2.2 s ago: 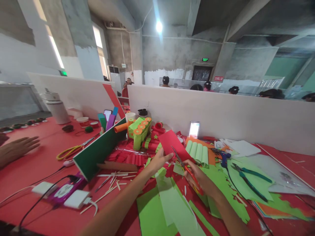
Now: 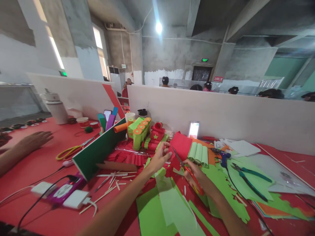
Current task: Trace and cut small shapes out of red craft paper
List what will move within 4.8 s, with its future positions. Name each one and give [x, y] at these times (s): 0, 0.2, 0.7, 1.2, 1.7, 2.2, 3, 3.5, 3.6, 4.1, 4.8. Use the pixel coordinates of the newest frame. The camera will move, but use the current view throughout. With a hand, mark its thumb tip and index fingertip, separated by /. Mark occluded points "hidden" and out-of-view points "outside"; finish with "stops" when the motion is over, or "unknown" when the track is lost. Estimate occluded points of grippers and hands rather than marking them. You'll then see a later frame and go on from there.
red craft paper sheet: [180, 146] [181, 146] [182, 146] [183, 147] [183, 147] [180, 144] [185, 148] [185, 151] [185, 151] [186, 150] [185, 148]
right hand: [184, 171]/[182, 169] [183, 170]/[182, 169] [182, 169]/[182, 168] [183, 170]/[188, 169] [186, 171]/[187, 169] [186, 173]/[182, 159] [186, 175]/[182, 160] [187, 172]/[182, 162] [187, 172]/[182, 163] [187, 174]/[182, 162] [186, 171]/[181, 160]

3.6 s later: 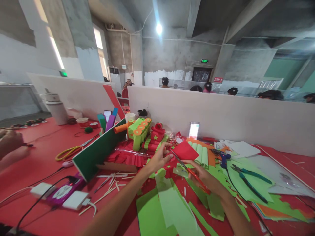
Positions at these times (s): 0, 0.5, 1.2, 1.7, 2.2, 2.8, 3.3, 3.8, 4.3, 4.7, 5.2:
red craft paper sheet: [185, 151] [186, 151] [185, 148] [186, 150] [185, 155] [184, 155] [184, 157] [184, 155] [183, 156] stops

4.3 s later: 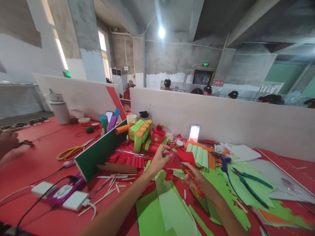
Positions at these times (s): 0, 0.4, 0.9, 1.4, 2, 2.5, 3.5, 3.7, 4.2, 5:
red craft paper sheet: [184, 159] [183, 159] [184, 161] [184, 161] [190, 157] [173, 179] stops
left hand: [175, 155]/[170, 150] [174, 155]/[169, 150] [175, 156]/[170, 151] [175, 157]/[170, 151] [173, 152]/[168, 148] [174, 152]/[172, 159] [175, 152]/[172, 160] stops

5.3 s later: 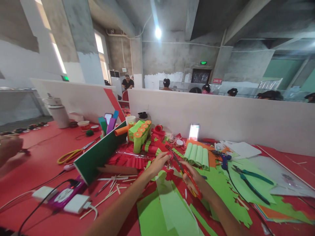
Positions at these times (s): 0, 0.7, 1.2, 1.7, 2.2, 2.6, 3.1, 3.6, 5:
red-handled scissors: [187, 174] [185, 175] [185, 174] [185, 173] [186, 174] [186, 174] [186, 174] [187, 175] [214, 197]
left hand: [173, 156]/[172, 161] [173, 156]/[172, 161] [173, 156]/[172, 162] [174, 155]/[172, 161] [174, 155]/[171, 162] [174, 155]/[171, 162] [175, 156]/[171, 163] [174, 158]/[172, 165] [174, 165]/[176, 165]
right hand: [182, 173]/[178, 165] [182, 174]/[178, 164] [182, 174]/[178, 164] [181, 173]/[178, 163] [183, 173]/[179, 164] [182, 173]/[179, 165] [183, 173]/[179, 165] [184, 174]/[181, 168] [213, 196]/[206, 192]

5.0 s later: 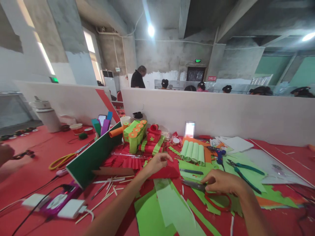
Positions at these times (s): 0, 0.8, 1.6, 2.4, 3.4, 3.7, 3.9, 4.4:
red craft paper sheet: [168, 172] [171, 171] [184, 214] [184, 218] stops
small red paper circle: hidden hidden hidden hidden [168, 163] [168, 167] [168, 169] [171, 168]
small red paper circle: hidden hidden hidden [188, 166] [176, 165] [177, 172] stops
left hand: [170, 163]/[172, 163] [165, 167]/[165, 166] [165, 160]/[163, 160] [163, 172]/[163, 167] [174, 165]/[173, 164] [166, 180]/[167, 176] [168, 178]/[167, 175] [175, 169]/[173, 168]
right hand: [208, 190]/[202, 187] [178, 171]/[175, 161] [196, 185]/[189, 178] [187, 168]/[187, 170] [178, 165]/[177, 168] [180, 171]/[177, 172] stops

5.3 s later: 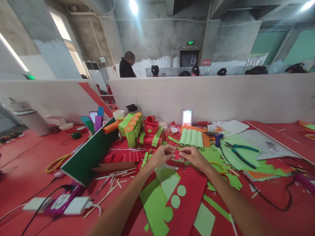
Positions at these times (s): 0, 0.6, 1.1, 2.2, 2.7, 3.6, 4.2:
left hand: [178, 156]/[177, 152] [179, 153]/[180, 151] [179, 157]/[177, 155] [177, 157]/[174, 161] [178, 159]/[174, 161] [169, 155]/[170, 154] [179, 145]/[185, 137]
right hand: [178, 153]/[177, 155] [180, 153]/[178, 152] [179, 156]/[179, 156] [179, 159]/[177, 156] [179, 158]/[178, 158] [181, 144]/[183, 144] [184, 142]/[185, 138]

